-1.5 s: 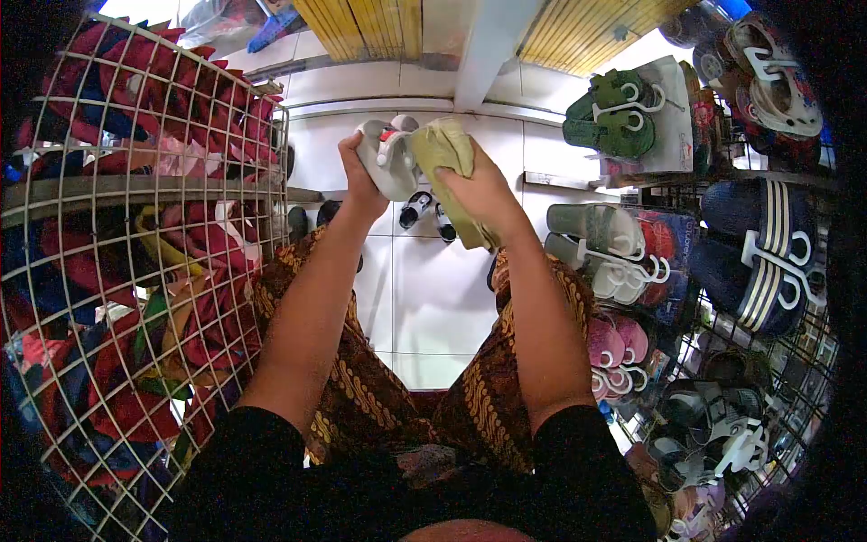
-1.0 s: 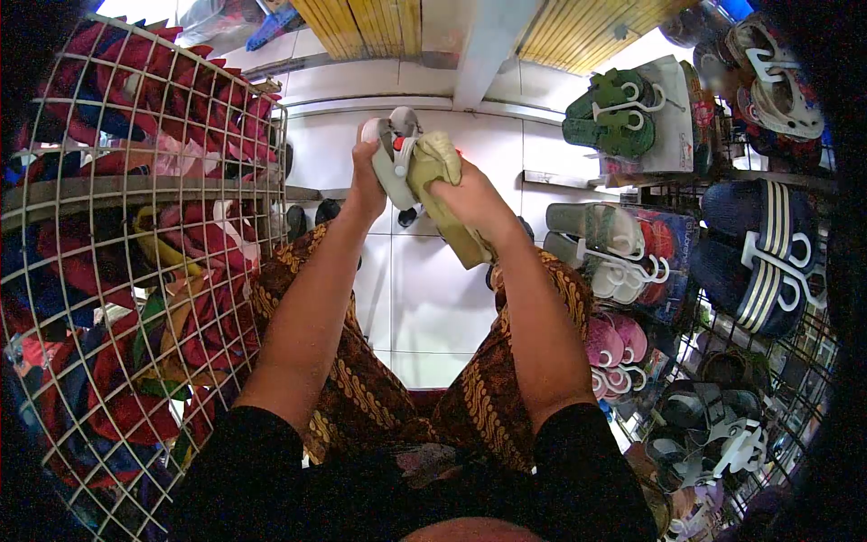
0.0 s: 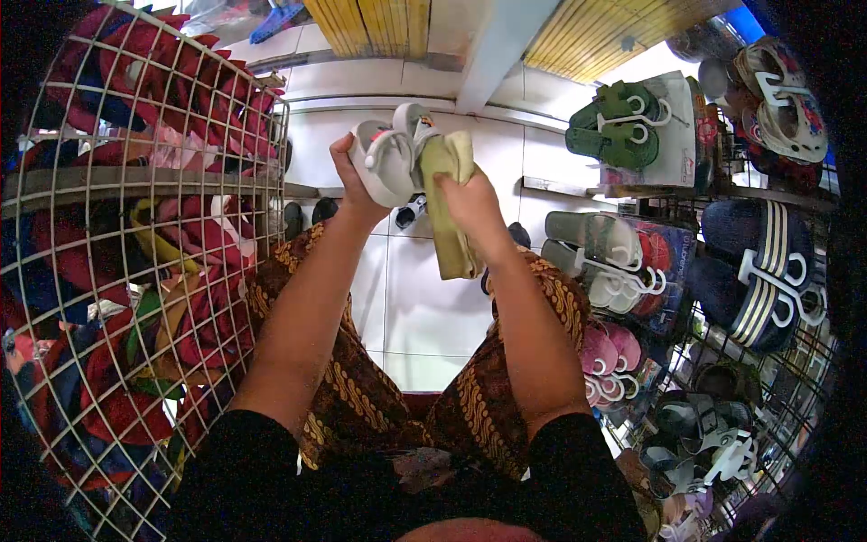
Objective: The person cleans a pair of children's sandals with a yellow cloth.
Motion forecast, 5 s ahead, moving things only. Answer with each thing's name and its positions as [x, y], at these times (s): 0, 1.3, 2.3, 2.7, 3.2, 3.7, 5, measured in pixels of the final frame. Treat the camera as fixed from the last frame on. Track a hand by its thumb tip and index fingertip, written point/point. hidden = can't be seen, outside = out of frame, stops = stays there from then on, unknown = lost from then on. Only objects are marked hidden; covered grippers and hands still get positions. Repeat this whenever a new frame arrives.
pair of light grey children's sandals: [392, 154] [377, 147] [385, 153] [384, 150] [400, 151] [433, 258] [490, 449]
folded yellow cloth: [448, 201] [450, 164] [442, 192] [466, 184] [465, 178] [517, 274] [520, 495]
left hand: [340, 134]/[388, 128] [314, 126]/[375, 113] [332, 125]/[385, 124] [322, 127]/[378, 122] [377, 140]/[417, 128] [399, 201]/[429, 210] [498, 439]/[510, 417]
right hand: [438, 177]/[445, 170] [447, 178]/[458, 158] [443, 198]/[448, 169] [452, 181]/[455, 167] [449, 174]/[454, 153] [514, 248]/[500, 230] [517, 505]/[529, 488]

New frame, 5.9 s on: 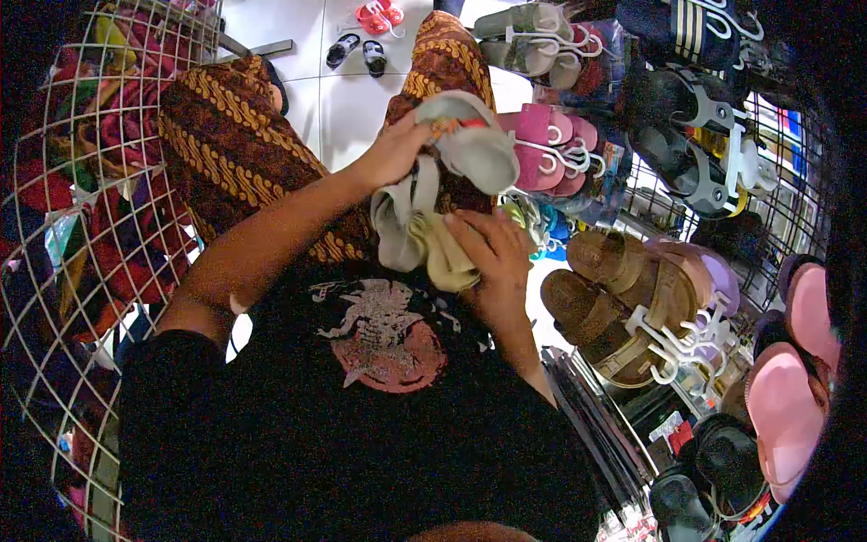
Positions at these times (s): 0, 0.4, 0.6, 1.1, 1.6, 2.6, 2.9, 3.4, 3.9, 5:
pair of light grey children's sandals: [436, 176] [436, 174] [438, 185] [433, 179] [429, 128] [401, 182] [404, 189] [388, 196] [391, 194] [418, 95]
folded yellow cloth: [444, 252] [434, 276] [448, 239] [433, 281] [488, 212] [448, 220] [490, 191] [452, 190] [455, 171] [472, 131]
left hand: [433, 126]/[449, 114] [434, 126]/[449, 111] [443, 138]/[456, 119] [427, 128]/[440, 113] [420, 87]/[428, 93] [413, 154]/[423, 157] [419, 167]/[442, 154] [415, 166]/[436, 163] [413, 157]/[433, 158] [410, 54]/[428, 51]
right hand: [454, 264]/[446, 220] [453, 291]/[440, 247] [459, 258]/[462, 207] [445, 291]/[430, 261] [502, 202]/[502, 187] [456, 237]/[456, 193] [474, 205]/[493, 168] [443, 231]/[470, 176] [457, 207]/[484, 164] [490, 124]/[500, 116]

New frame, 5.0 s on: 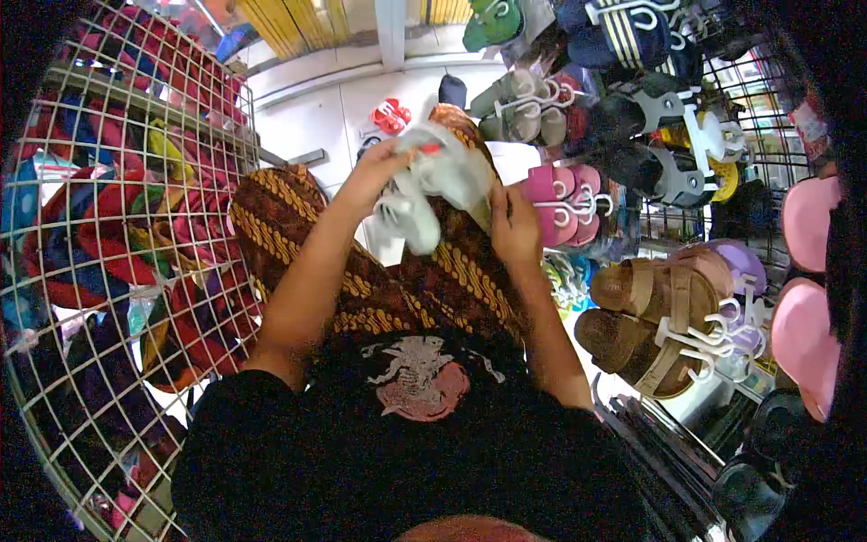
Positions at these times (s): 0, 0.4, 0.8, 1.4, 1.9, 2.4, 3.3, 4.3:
pair of light grey children's sandals: [428, 187] [389, 138] [430, 214] [436, 272] [438, 268] [425, 286] [428, 307] [423, 224]
folded yellow cloth: [481, 206] [498, 226] [507, 257] [499, 304] [512, 295] [535, 260] [519, 282] [547, 252]
left hand: [413, 156]/[428, 149] [364, 134]/[383, 130] [421, 182]/[433, 177] [468, 246]/[480, 220] [464, 260]/[477, 217] [453, 283]/[480, 238] [472, 309]/[472, 261] [431, 193]/[426, 163]
right hand: [493, 196]/[502, 187] [485, 251]/[516, 223] [502, 284]/[529, 258] [517, 338]/[527, 297] [494, 315]/[514, 284] [521, 278]/[531, 259] [516, 302]/[537, 292] [522, 268]/[525, 266]

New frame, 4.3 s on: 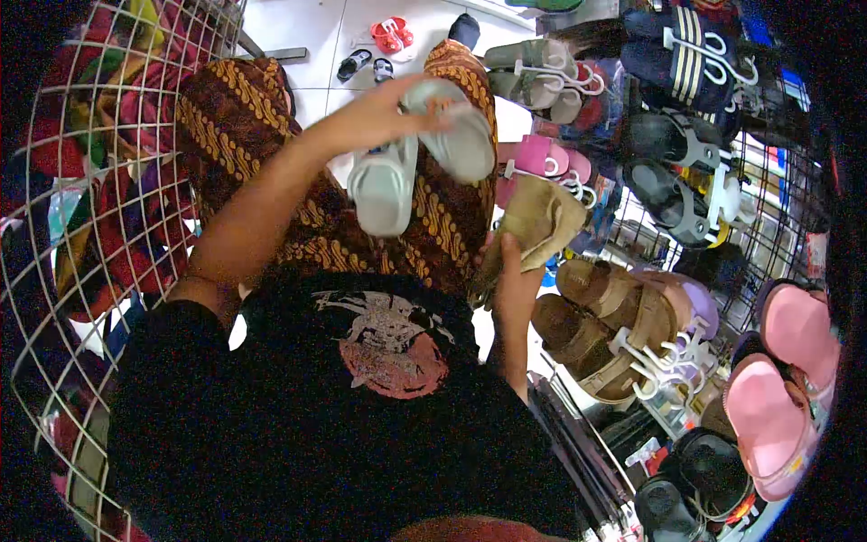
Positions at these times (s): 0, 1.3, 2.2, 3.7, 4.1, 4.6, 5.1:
pair of light grey children's sandals: [417, 157] [437, 164] [476, 139] [487, 162] [481, 159] [478, 160] [486, 149]
folded yellow cloth: [534, 228] [492, 210] [471, 226] [537, 223] [494, 226] [440, 263] [495, 227]
left hand: [443, 127]/[441, 93] [439, 122]/[439, 137] [454, 143]/[464, 139] [475, 189]/[498, 149] [468, 179]/[496, 148] [453, 176]/[491, 144] [459, 175]/[496, 151]
right hand: [505, 236]/[505, 234] [467, 223]/[492, 212] [465, 229]/[492, 207] [514, 233]/[530, 228] [500, 265]/[518, 217] [447, 298]/[451, 230] [512, 245]/[499, 206]

